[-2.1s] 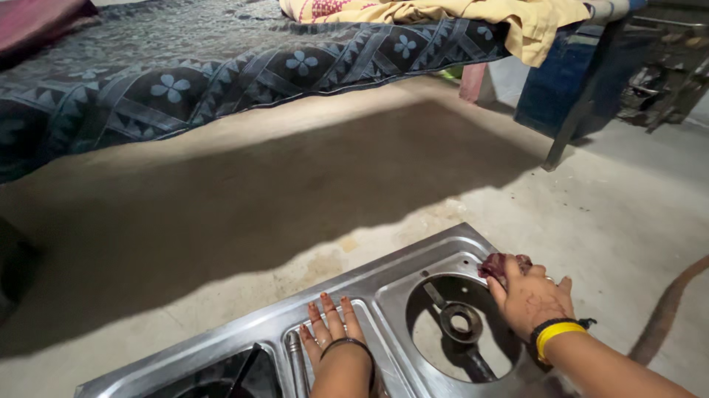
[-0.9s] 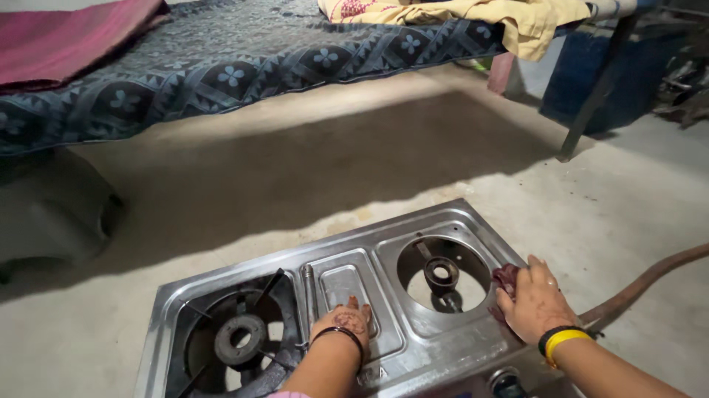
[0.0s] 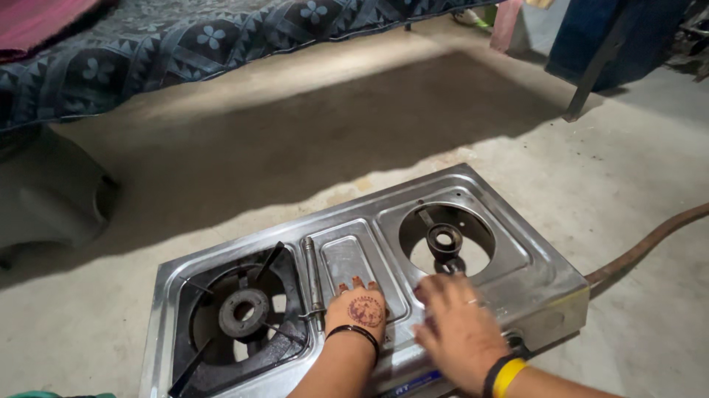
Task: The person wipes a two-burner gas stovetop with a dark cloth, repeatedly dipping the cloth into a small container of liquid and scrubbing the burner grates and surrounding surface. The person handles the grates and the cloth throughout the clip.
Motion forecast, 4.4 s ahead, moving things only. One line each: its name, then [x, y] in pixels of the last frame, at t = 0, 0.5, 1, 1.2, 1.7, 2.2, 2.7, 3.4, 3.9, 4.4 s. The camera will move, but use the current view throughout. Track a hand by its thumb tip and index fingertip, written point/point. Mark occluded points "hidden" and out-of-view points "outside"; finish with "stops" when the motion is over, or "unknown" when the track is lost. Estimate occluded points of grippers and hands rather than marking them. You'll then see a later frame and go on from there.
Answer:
dark maroon cloth: [434, 310] [500, 260] [407, 307] [403, 305] [484, 259] [431, 292] [425, 217] [408, 288] [454, 273] [427, 299]
left hand: [380, 307]/[369, 294] [378, 310]/[369, 284] [371, 297]/[369, 278] [369, 304]/[363, 293] [371, 298]/[370, 288] [375, 316]/[368, 298] [376, 317]/[366, 295] [377, 318]/[365, 294] [377, 312]/[367, 282] [367, 304]/[363, 294]
right hand: [418, 325]/[425, 274] [495, 273]/[498, 242] [410, 339]/[400, 296] [418, 331]/[401, 293] [475, 280]/[485, 241] [432, 315]/[420, 278] [441, 206]/[431, 180] [393, 332]/[398, 284] [455, 292]/[449, 261] [430, 333]/[409, 297]

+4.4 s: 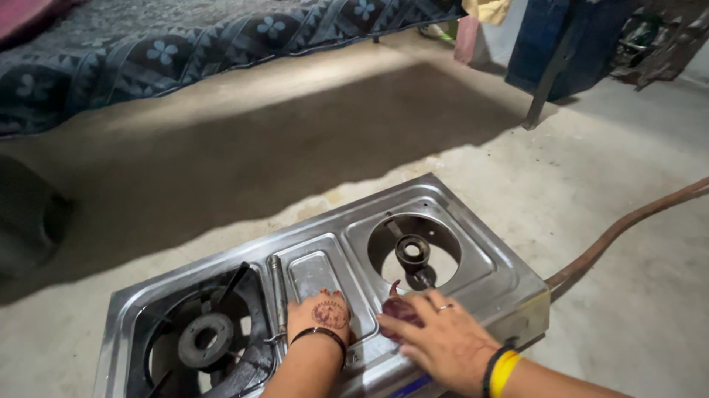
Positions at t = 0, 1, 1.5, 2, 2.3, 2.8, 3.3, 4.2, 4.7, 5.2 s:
dark maroon cloth: [399, 316] [457, 287] [433, 316] [515, 278] [471, 287] [504, 273] [450, 287] [440, 284] [357, 316] [355, 337]
left hand: [339, 324]/[336, 314] [353, 341]/[342, 297] [343, 319]/[339, 293] [349, 341]/[337, 299] [345, 336]/[336, 296] [342, 326]/[334, 303] [341, 325]/[332, 308] [343, 319]/[332, 316] [328, 273]/[327, 287] [333, 299]/[340, 296]
right hand: [403, 352]/[381, 315] [461, 317]/[437, 289] [430, 352]/[409, 316] [512, 282]/[496, 255] [464, 321]/[452, 287] [509, 286]/[484, 255] [463, 314]/[436, 285] [443, 314]/[427, 285] [352, 323]/[360, 294] [350, 338]/[349, 305]

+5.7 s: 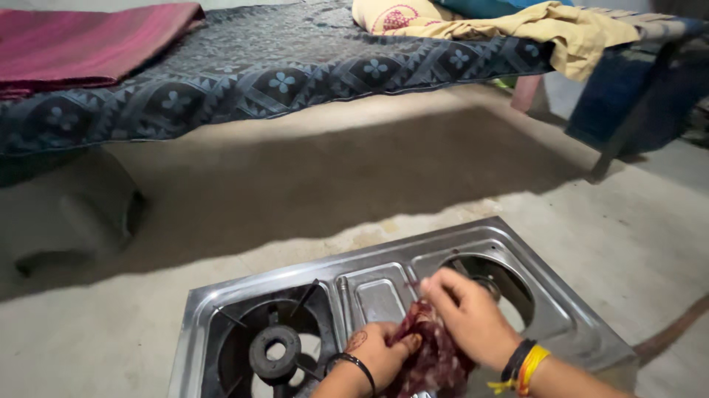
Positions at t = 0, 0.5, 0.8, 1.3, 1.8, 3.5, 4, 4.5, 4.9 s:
dark maroon cloth: [428, 352] [408, 311] [401, 290] [396, 333] [383, 343] [354, 397] [401, 307] [370, 322] [408, 306]
steel gas lighter: [348, 316] [348, 316] [348, 316] [348, 316] [340, 283] [352, 299] [339, 297] [336, 294] [314, 295]
left hand: [416, 342]/[406, 343] [388, 290]/[402, 288] [358, 309]/[358, 312] [354, 330]/[343, 323] [346, 302]/[331, 301] [362, 304]/[340, 301] [350, 302]/[328, 295] [347, 299]/[328, 289] [324, 302]/[307, 290]
right hand: [426, 287]/[428, 301] [413, 311]/[408, 281] [417, 274]/[387, 251] [436, 360]/[413, 317] [388, 385]/[370, 333] outside/[368, 389] [401, 315]/[388, 282] [365, 327]/[351, 301] [382, 269]/[380, 245]

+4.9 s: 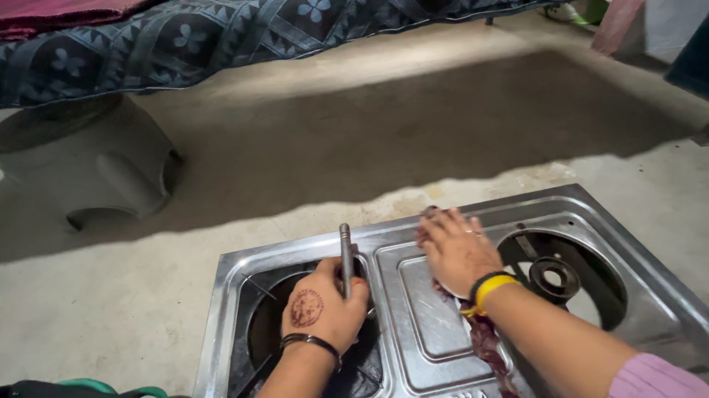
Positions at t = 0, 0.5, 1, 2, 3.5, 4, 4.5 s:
dark maroon cloth: [456, 290] [386, 263] [433, 355] [458, 276] [462, 363] outside [447, 397]
steel gas lighter: [348, 272] [337, 276] [342, 278] [339, 280] [387, 296] stops
left hand: [359, 282]/[341, 265] [350, 289]/[333, 273] [354, 289]/[336, 274] [351, 290]/[333, 275] [399, 309]/[376, 286] stops
right hand: [428, 245]/[426, 218] [376, 270]/[370, 244] [407, 386]/[387, 355] [441, 251]/[444, 220] outside/[467, 348] outside/[430, 388] outside

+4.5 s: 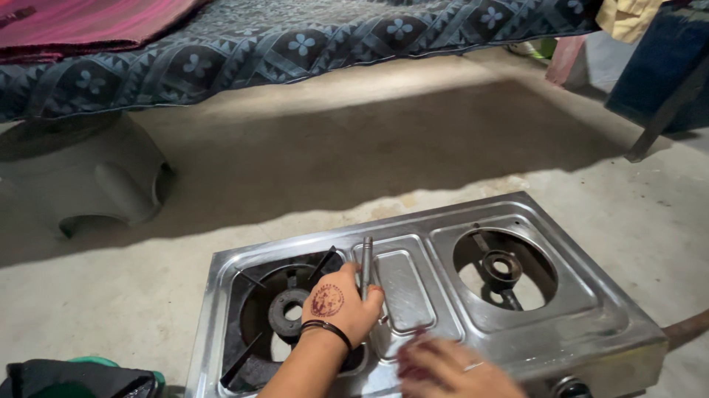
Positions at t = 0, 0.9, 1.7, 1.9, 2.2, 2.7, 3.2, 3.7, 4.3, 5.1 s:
dark maroon cloth: [419, 363] [406, 282] [443, 303] [425, 274] [387, 268] [387, 309] [407, 255] [418, 332] [383, 246] [380, 283]
steel gas lighter: [367, 280] [358, 274] [340, 278] [339, 278] [339, 270] [328, 260] [343, 255] [341, 265] stops
left hand: [376, 287]/[356, 271] [367, 282]/[349, 267] [349, 289]/[333, 271] [350, 288]/[336, 272] [349, 279]/[337, 262] [335, 265]/[322, 256] [351, 260]/[337, 251] [349, 267]/[335, 259] stops
right hand: [428, 391]/[411, 370] [397, 309]/[391, 270] [425, 334]/[438, 266] [411, 290]/[421, 243] [376, 279]/[378, 240] [391, 337]/[371, 295] [397, 263]/[398, 230] [414, 367]/[401, 317] [372, 266]/[368, 229] [381, 317]/[365, 288]

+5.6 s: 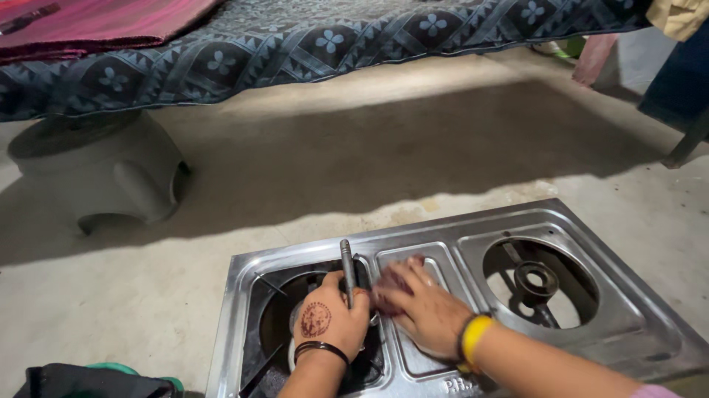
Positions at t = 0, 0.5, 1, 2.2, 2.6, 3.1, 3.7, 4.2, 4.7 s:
dark maroon cloth: [392, 292] [399, 339] [419, 263] [473, 313] [472, 312] [472, 313] [473, 310] [476, 301] [243, 366]
steel gas lighter: [350, 283] [352, 282] [359, 284] [413, 283] [415, 283] [409, 282] [408, 278] [400, 279] hidden
left hand: [362, 291]/[346, 280] [362, 287]/[347, 277] [369, 288]/[350, 276] [429, 305]/[411, 303] [433, 305]/[415, 304] [427, 305]/[408, 302] [430, 306]/[410, 302] [429, 309]/[398, 286] [216, 318]/[219, 328]
right hand: [398, 324]/[376, 291] [405, 359]/[393, 342] [417, 267]/[413, 247] [474, 321]/[469, 297] [472, 322]/[469, 298] [473, 323]/[469, 299] [473, 322]/[472, 298] [476, 313]/[478, 290] [227, 388]/[230, 325]

